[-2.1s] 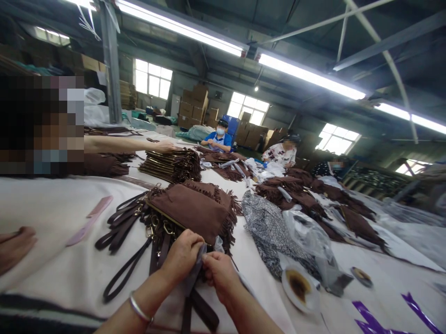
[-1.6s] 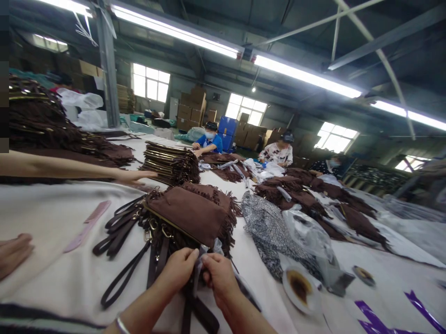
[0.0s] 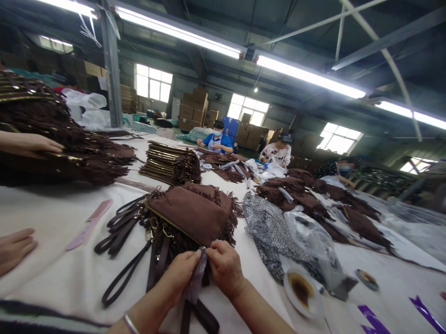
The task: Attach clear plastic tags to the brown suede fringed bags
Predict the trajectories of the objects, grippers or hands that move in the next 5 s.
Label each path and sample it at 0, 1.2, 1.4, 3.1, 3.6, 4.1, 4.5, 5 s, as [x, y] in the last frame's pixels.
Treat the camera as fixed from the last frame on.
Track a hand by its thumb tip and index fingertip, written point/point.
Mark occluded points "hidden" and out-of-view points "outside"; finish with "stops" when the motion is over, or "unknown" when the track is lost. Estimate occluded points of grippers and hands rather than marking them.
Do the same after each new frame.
clear plastic sleeve: [198, 276] [196, 266] [195, 267] hidden hidden [204, 263] [200, 267] [196, 267]
left hand: [206, 249]/[205, 261] [197, 258]/[202, 259] [196, 258]/[202, 259] unknown
right hand: [210, 254]/[204, 256] [200, 255]/[199, 255] [200, 258]/[202, 259] unknown

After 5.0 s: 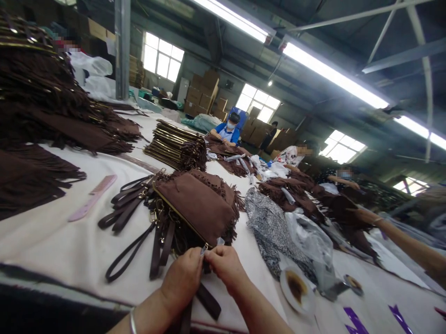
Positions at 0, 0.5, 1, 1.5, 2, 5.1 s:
clear plastic sleeve: [203, 254] [203, 251] [204, 258] [202, 264] [204, 261] hidden
left hand: [200, 256]/[204, 261] [196, 259]/[200, 261] [208, 252]/[206, 266] [208, 257]/[204, 272] [208, 259]/[207, 270] [283, 183]/[277, 181]
right hand: [206, 252]/[209, 264] [206, 250]/[208, 263] [210, 261]/[205, 265] [206, 262]/[207, 271] [207, 255]/[203, 259] unknown

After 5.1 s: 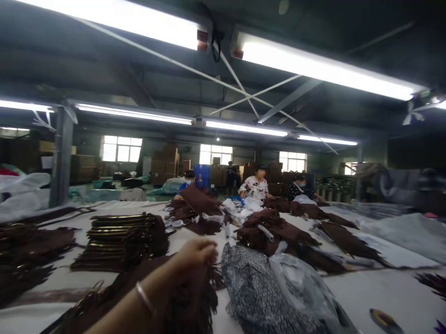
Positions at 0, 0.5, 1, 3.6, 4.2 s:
brown suede fringed bag: hidden [123, 326] [140, 322] [162, 309] [110, 302]
left hand: [216, 248]/[213, 247] outside outside outside outside

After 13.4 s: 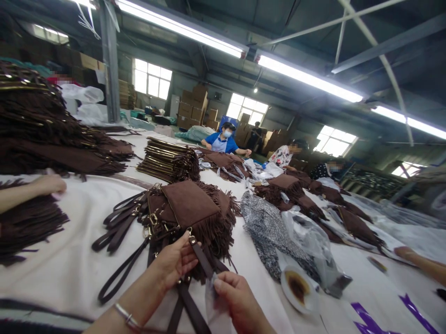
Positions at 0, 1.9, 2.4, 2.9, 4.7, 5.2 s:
clear plastic sleeve: [215, 293] hidden hidden [189, 285] [189, 263] [192, 274]

